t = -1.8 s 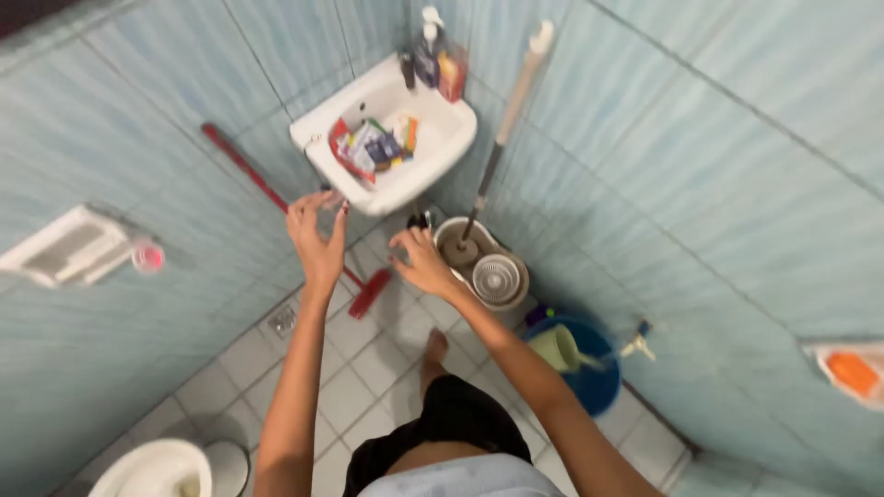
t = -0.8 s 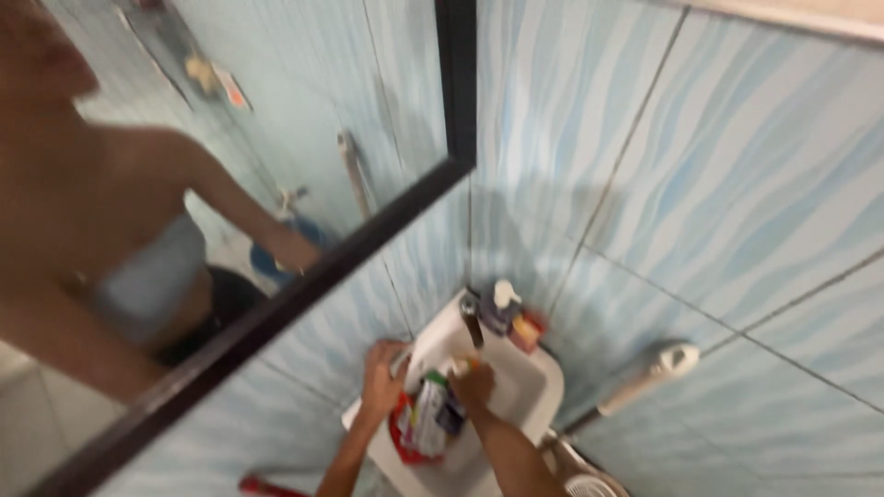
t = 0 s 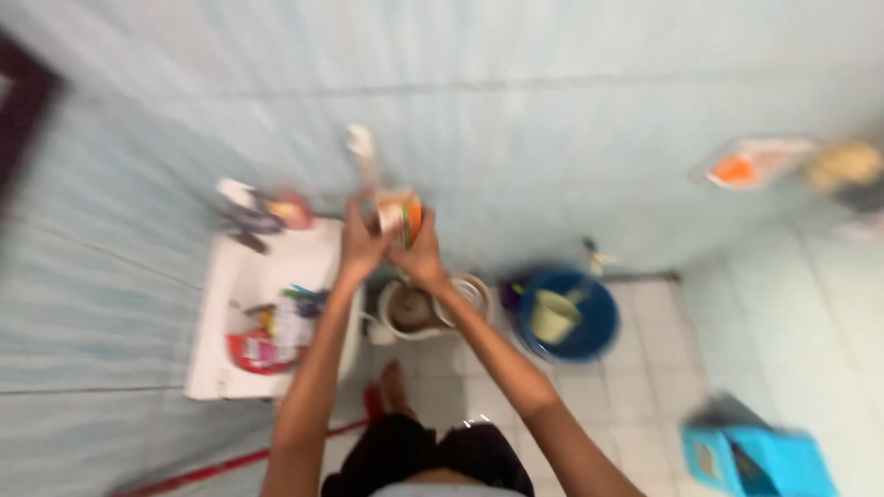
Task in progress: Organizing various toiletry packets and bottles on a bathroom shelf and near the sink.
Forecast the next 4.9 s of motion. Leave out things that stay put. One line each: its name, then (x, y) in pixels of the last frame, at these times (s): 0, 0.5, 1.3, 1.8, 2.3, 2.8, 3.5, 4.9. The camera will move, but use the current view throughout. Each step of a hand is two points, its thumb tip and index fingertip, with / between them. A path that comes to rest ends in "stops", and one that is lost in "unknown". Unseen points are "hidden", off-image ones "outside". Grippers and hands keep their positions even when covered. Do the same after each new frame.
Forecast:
white and orange soap box with green stripe: (399, 217) (754, 256) outside outside outside outside outside outside
left hand: (400, 223)/(371, 192) (672, 213)/(675, 171) outside outside outside outside outside outside
right hand: (382, 242)/(414, 206) (649, 261)/(679, 224) outside outside outside outside outside outside

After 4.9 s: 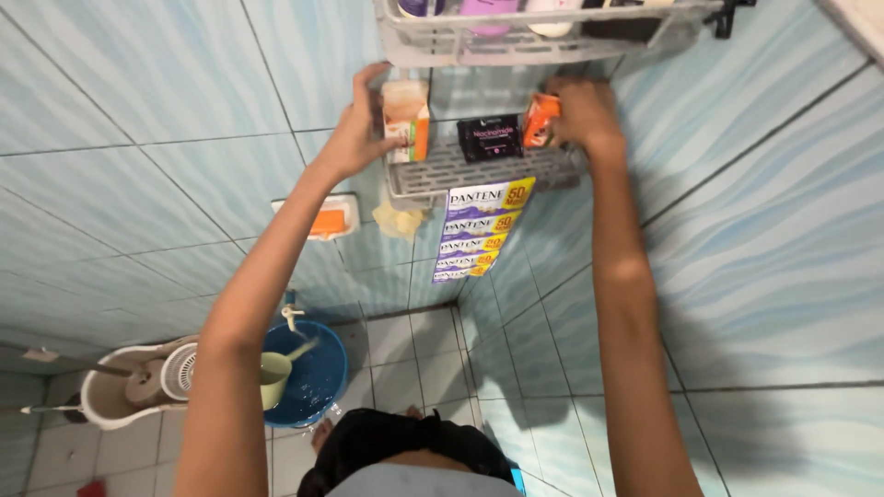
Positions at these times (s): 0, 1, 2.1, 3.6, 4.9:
orange Likas soap box: (541, 120) (458, 124) (446, 127) (441, 151) (432, 153)
black soap packet with pink lettering: (490, 138) (490, 138) (484, 143) (514, 144) (514, 144)
left hand: (402, 143)/(378, 64) (400, 145)/(382, 73) (401, 142)/(376, 83) (397, 139)/(387, 90) (391, 136)/(376, 80)
right hand: (553, 116)/(549, 97) (456, 140)/(453, 109) (483, 166)/(487, 127) (442, 155)/(449, 134) (437, 172)/(429, 133)

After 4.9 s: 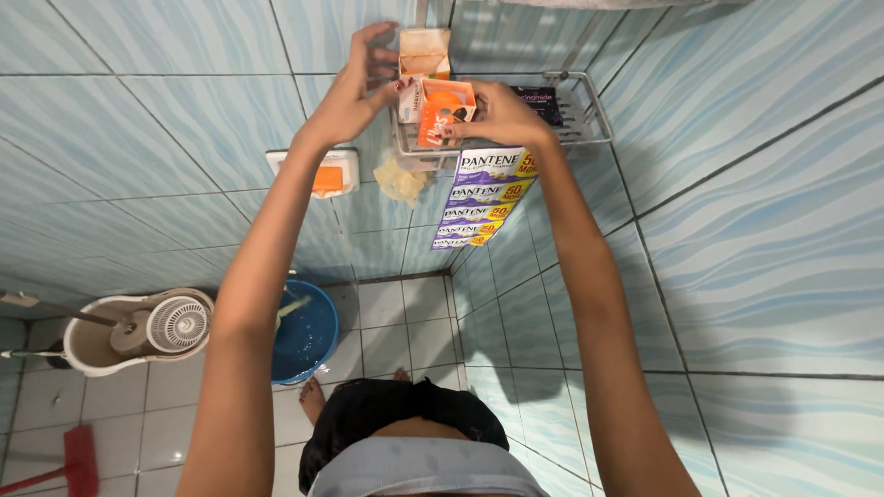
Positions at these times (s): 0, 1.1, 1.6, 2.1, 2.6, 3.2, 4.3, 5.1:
white and orange soap box with green stripe: (421, 75) (442, 71) (433, 74) (418, 51) stops
black soap packet with pink lettering: (535, 105) (535, 105) (535, 105) (526, 105) (520, 105) (518, 105) (547, 84) (555, 70)
left hand: (401, 92)/(389, 26) (412, 94)/(401, 35) (408, 96)/(403, 36) (395, 106)/(378, 39) (372, 75)/(349, 21) (372, 89)/(353, 35) (351, 101)/(328, 57) (356, 99)/(343, 68)
right hand: (448, 135)/(441, 92) (448, 137)/(445, 96) (450, 137)/(445, 100) (479, 136)/(477, 86) (523, 124)/(536, 76) (516, 126)/(536, 88) (544, 111)/(552, 58) (553, 100)/(568, 36)

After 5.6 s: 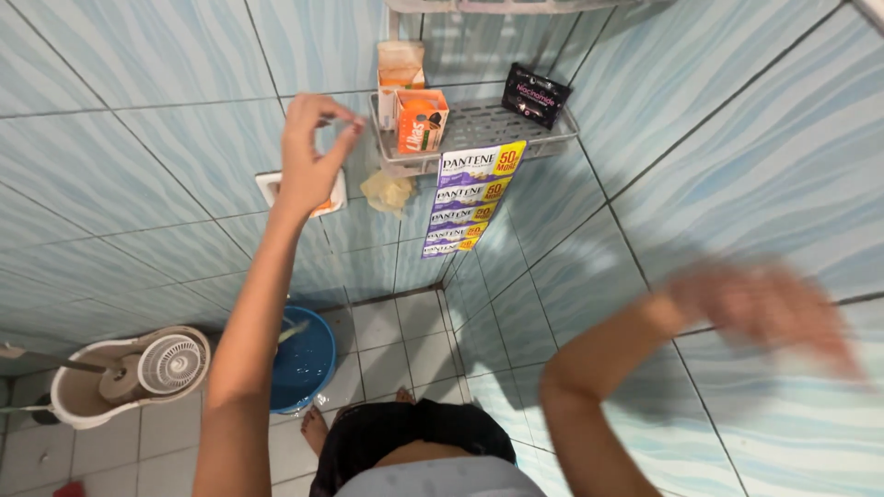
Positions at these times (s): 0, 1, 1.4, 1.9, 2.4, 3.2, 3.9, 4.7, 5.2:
white and orange soap box with green stripe: (399, 77) (399, 77) (399, 77) (399, 77) (399, 77) (400, 73) (399, 74) (411, 95) (411, 95)
orange Likas soap box: (421, 121) (422, 119) (430, 118) (422, 108) (458, 78) (444, 80) (442, 81) (457, 101) (457, 101)
left hand: (350, 125)/(342, 116) (427, 127)/(424, 86) (416, 135)/(409, 69) (391, 112)/(384, 84) (390, 111)/(375, 77) (391, 94)/(377, 59) (392, 89)/(380, 68) (371, 125)/(327, 76) (314, 324)/(274, 291)
right hand: (685, 211)/(741, 215) (499, 86)/(496, 78) (543, 194)/(544, 174) (424, 124)/(431, 92) (458, 87)/(467, 61) (448, 95)/(445, 68) (441, 100)/(441, 65) (554, 135)/(553, 73) (440, 385)/(438, 352)

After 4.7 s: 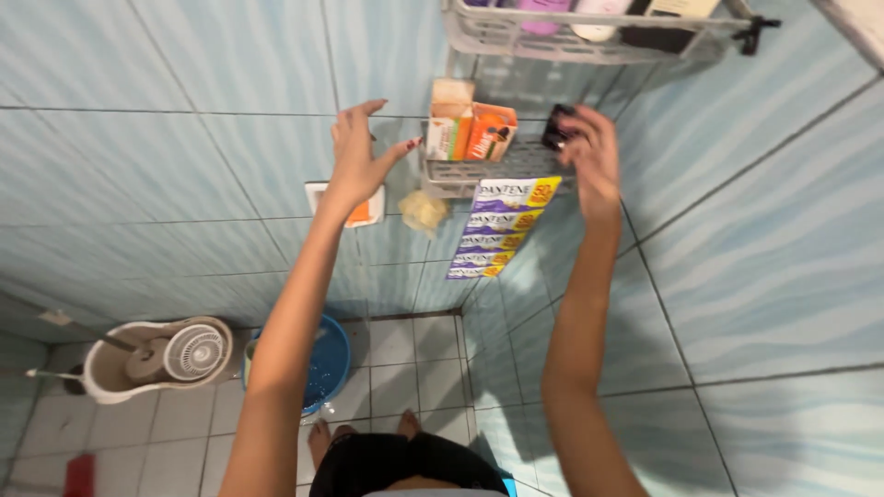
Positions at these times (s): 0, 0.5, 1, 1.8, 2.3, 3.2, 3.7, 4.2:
left hand: (412, 150)/(377, 106) (340, 330)/(307, 296) outside outside outside outside outside outside
right hand: (581, 168)/(583, 112) (454, 406)/(455, 373) outside/(128, 473) (3, 452)/(2, 427) outside outside outside outside

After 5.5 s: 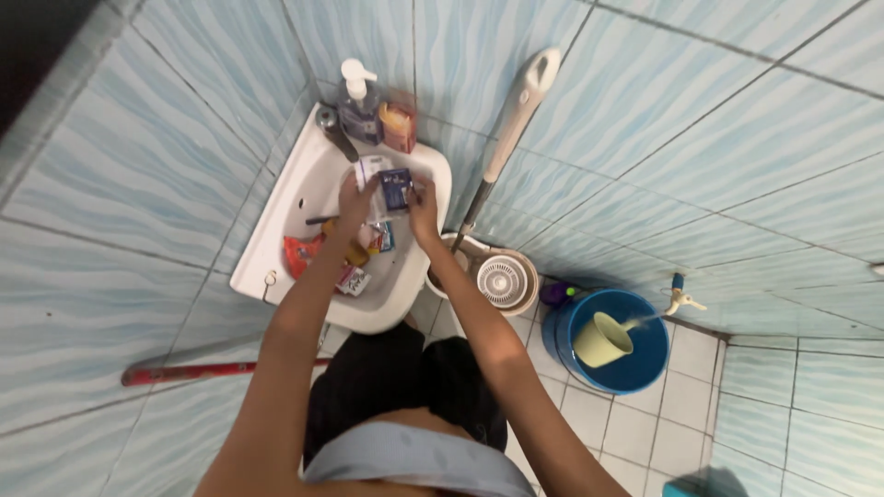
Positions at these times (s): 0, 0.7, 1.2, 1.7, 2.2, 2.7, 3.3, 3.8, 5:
dark blue Clear shampoo sachet: (396, 189) (372, 179) (322, 189) (305, 190) (289, 203) (279, 210) (268, 225) (272, 224) (410, 280)
white sachet with purple stripe: (372, 181) (351, 172) (301, 190) (277, 187) (261, 202) (249, 211) (236, 226) (237, 225) (395, 271)
light blue and pink packet: (385, 236) (385, 236) (385, 236) (357, 228) (365, 230) (369, 221) (360, 220) (359, 227) (717, 353)
left hand: (378, 178)/(373, 172) (364, 169)/(367, 167) (302, 173)/(323, 169) (302, 190)/(301, 183) (288, 200)/(287, 194) (280, 209)/(278, 202) (267, 222)/(268, 216) (269, 221)/(269, 215) (524, 263)/(518, 237)
right hand: (408, 189)/(413, 174) (381, 185)/(388, 179) (358, 201)/(351, 198) (364, 233)/(367, 195) (374, 239)/(382, 209) (368, 209)/(382, 200) (350, 219)/(356, 192) (350, 227)/(351, 208) (650, 317)/(660, 303)

